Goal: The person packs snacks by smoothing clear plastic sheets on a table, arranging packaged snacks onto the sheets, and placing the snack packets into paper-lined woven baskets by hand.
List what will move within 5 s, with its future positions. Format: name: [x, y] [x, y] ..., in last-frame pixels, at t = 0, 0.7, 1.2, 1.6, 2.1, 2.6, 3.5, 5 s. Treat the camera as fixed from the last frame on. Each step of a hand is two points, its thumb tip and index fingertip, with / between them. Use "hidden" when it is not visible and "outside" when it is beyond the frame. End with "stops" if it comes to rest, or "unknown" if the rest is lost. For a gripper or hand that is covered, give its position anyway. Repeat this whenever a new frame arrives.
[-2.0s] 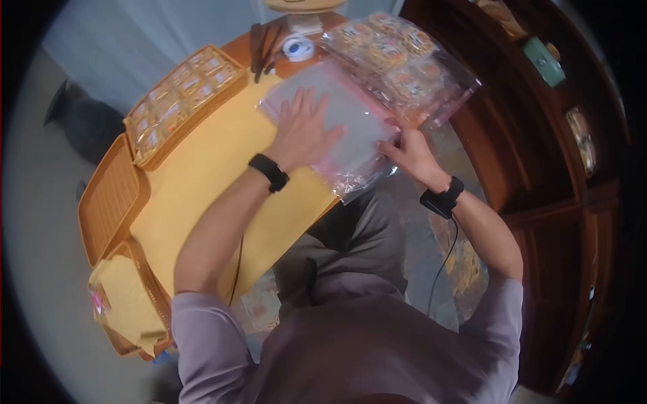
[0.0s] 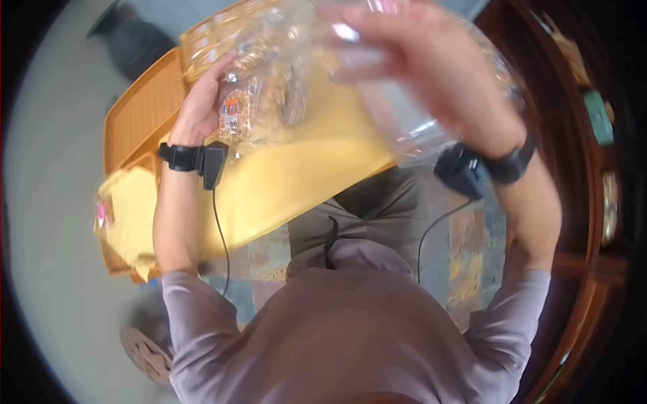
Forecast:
large clear plastic snack bag: [271, 81] [271, 156] [273, 173] [271, 174] [266, 174] [256, 174] [229, 182] [231, 152]
left hand: [227, 47]/[245, 52] [221, 179]/[195, 163] [215, 191]/[200, 185] unknown
right hand: [352, 16]/[331, 31] [347, 166]/[341, 163] [321, 170]/[315, 155] unknown

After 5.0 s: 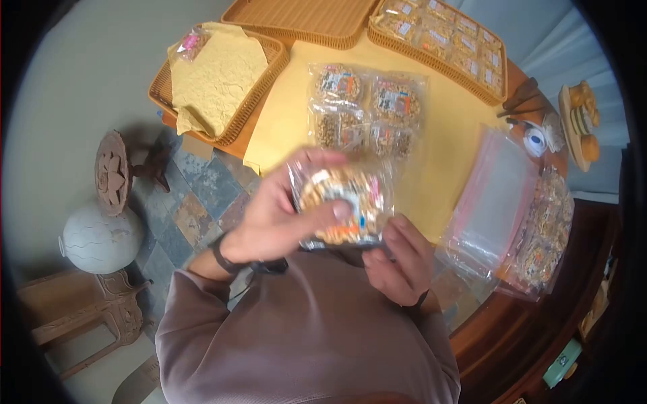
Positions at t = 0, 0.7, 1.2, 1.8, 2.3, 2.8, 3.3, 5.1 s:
large clear plastic snack bag: [364, 136] [364, 144] [361, 143] [359, 147] [358, 149] [358, 145] [355, 145] [360, 139]
wrapped round snack packet: [342, 204] outside outside hidden hidden hidden outside outside
wrapped round snack packet: [395, 103] [395, 103] [395, 103] [395, 103] [392, 111] [386, 137] [362, 215] [340, 7]
left hand: [343, 202]/[341, 156] outside/[336, 0] outside [347, 275]/[361, 264] [387, 185]/[390, 144] [385, 170]/[390, 138] [349, 237]/[363, 209] [323, 69]/[317, 57]
right hand: [372, 247]/[377, 245] [390, 230]/[416, 211] [389, 236]/[411, 213] [399, 217]/[409, 201] [392, 228]/[393, 219] [382, 218]/[409, 189] [390, 214]/[414, 186] [354, 223]/[372, 191]

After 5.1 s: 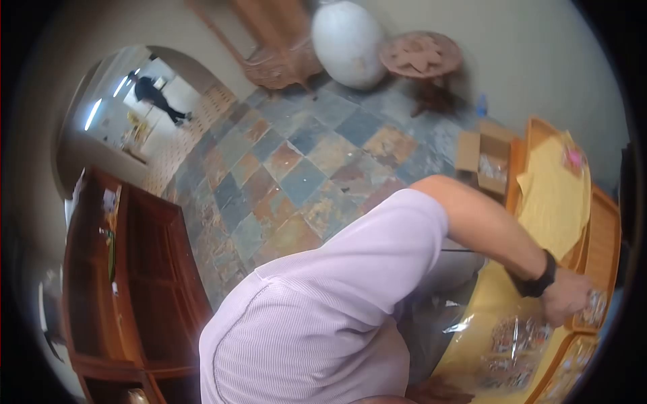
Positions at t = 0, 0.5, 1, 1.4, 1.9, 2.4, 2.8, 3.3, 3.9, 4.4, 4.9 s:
large clear plastic snack bag: [500, 348] [519, 337] [514, 341] [504, 349] [495, 345] [491, 347] [492, 348] [491, 342] [502, 346] stops
wrapped round snack packet: hidden hidden hidden hidden [496, 369] [464, 375] [428, 380] [608, 276] [608, 267] [607, 279] [608, 279]

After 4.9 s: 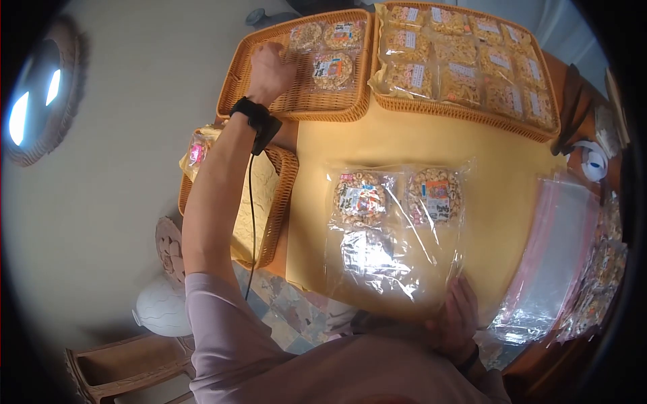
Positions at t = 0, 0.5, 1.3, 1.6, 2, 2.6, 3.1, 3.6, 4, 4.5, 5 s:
large clear plastic snack bag: [392, 240] [393, 240] [392, 245] [392, 263] [397, 225] [359, 269] [373, 277] [386, 282] [389, 291] stops
left hand: [290, 62]/[273, 39] [336, 85]/[321, 68] [339, 89]/[322, 69] [330, 128]/[312, 85] unknown
right hand: [425, 322]/[449, 293] [426, 321]/[448, 293] [427, 318]/[449, 290] [429, 320]/[450, 293] [423, 248]/[416, 234] [347, 277]/[325, 273] [404, 303]/[410, 291] [425, 313]/[442, 299] stops

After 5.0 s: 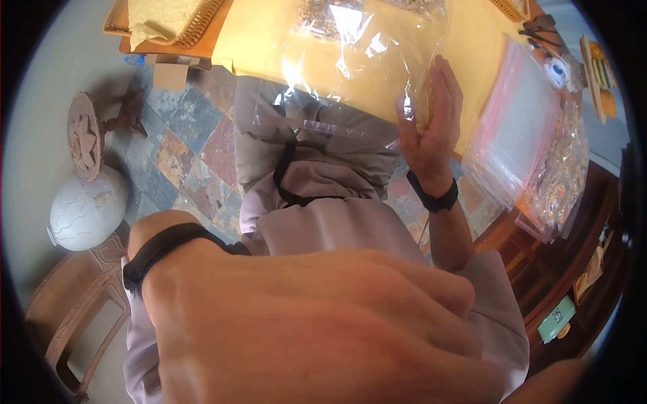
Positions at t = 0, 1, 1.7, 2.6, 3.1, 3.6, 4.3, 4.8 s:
large clear plastic snack bag: [354, 59] [373, 28] [379, 17] outside outside outside [358, 38] [317, 34]
wrapped round snack packet: [332, 18] [322, 17] [351, 107] outside outside outside stops
left hand: [376, 348]/[365, 334] [373, 62]/[344, 2] [354, 151]/[372, 100] outside outside outside [193, 154]/[180, 143] [256, 226]/[267, 213]
right hand: [404, 98]/[433, 67] [400, 101]/[416, 77] [397, 111]/[442, 58] [385, 106]/[427, 62] [386, 109]/[424, 68] [386, 105]/[421, 65] [371, 96]/[387, 59] [316, 109]/[326, 64]

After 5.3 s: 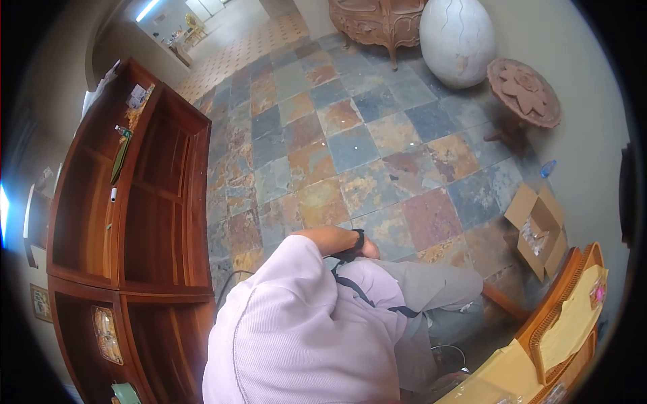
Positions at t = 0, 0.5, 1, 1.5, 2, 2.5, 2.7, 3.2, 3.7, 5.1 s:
large clear plastic snack bag: [480, 394] outside outside outside stops
left hand: [376, 264]/[374, 269] [371, 263]/[368, 260] [376, 266]/[373, 262] [461, 270]/[461, 244] [454, 241]/[458, 203] [500, 223]/[492, 228] [564, 285]/[552, 291] [583, 294]/[575, 292] [586, 311]/[581, 307] [583, 220]/[564, 233]
right hand: [446, 385]/[462, 403] outside outside outside [426, 339]/[440, 335] [532, 309]/[530, 307] [548, 245]/[548, 244] [545, 206]/[544, 204] [532, 235]/[531, 230] [531, 296]/[535, 284]

